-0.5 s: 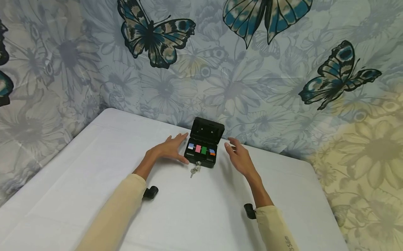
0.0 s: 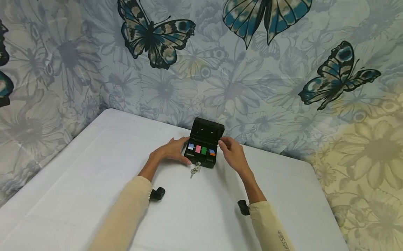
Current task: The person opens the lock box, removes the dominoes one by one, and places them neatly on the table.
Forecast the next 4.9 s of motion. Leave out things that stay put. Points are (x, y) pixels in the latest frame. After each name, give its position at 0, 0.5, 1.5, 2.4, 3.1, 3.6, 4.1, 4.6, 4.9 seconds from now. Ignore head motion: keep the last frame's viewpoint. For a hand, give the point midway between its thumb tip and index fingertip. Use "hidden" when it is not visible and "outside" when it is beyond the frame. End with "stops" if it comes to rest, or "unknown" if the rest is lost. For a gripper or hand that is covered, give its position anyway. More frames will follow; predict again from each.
right hand: (225, 140) (219, 142) (200, 143) (196, 142) (199, 141) (202, 141) stops

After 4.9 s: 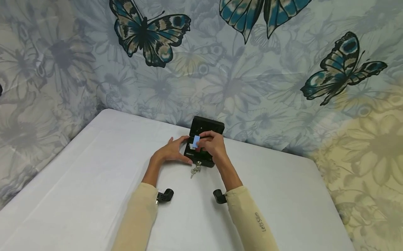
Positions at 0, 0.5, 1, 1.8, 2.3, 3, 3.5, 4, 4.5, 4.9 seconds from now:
light blue domino: (196, 142) (198, 142) (202, 144) (206, 147) (211, 148) (217, 149) (223, 149) (231, 152) (235, 162) (236, 164)
right hand: (203, 140) (205, 140) (209, 142) (214, 145) (219, 146) (225, 147) (232, 146) (238, 150) (243, 160) (244, 162)

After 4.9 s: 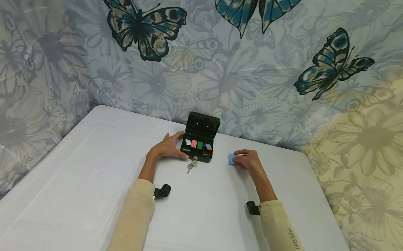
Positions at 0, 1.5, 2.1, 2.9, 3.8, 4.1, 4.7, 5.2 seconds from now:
right hand: (239, 157) (241, 155) (232, 145) (218, 138) (202, 136) (197, 137) (195, 140) (192, 140)

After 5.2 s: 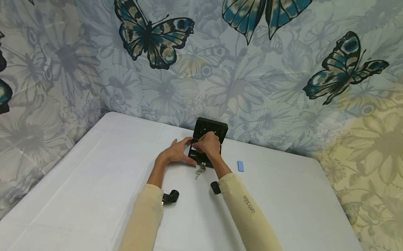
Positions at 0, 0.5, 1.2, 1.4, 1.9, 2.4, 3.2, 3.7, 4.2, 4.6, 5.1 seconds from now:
white domino: (194, 148) (194, 148) (194, 146) (194, 146) (195, 146) (195, 145) (199, 142) (201, 142) stops
right hand: (200, 145) (201, 145) (200, 145) (200, 145) (199, 144) (200, 144) (204, 140) (206, 141) (207, 141) (208, 140) (211, 140)

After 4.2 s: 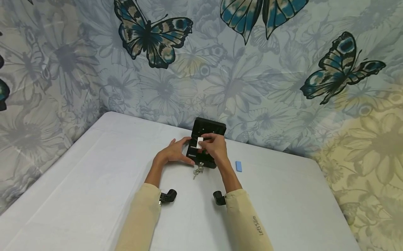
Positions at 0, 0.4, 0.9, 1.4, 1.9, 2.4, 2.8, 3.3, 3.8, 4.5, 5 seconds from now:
white domino: (200, 142) (200, 141) (202, 141) (203, 141) (205, 142) (206, 142) (208, 143) (211, 144) (214, 144) (220, 145) (224, 146)
right hand: (205, 140) (206, 139) (209, 139) (210, 139) (212, 140) (213, 139) (215, 140) (218, 141) (223, 142) (228, 143) (234, 143)

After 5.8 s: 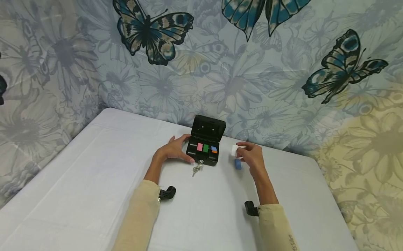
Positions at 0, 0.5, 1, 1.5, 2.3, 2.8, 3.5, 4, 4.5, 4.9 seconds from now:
white domino: (234, 150) (239, 153) (245, 159) (244, 164) stops
right hand: (244, 148) (248, 151) (254, 157) (253, 161) (253, 162) (247, 163) (245, 164) (245, 164) (245, 163) (247, 158)

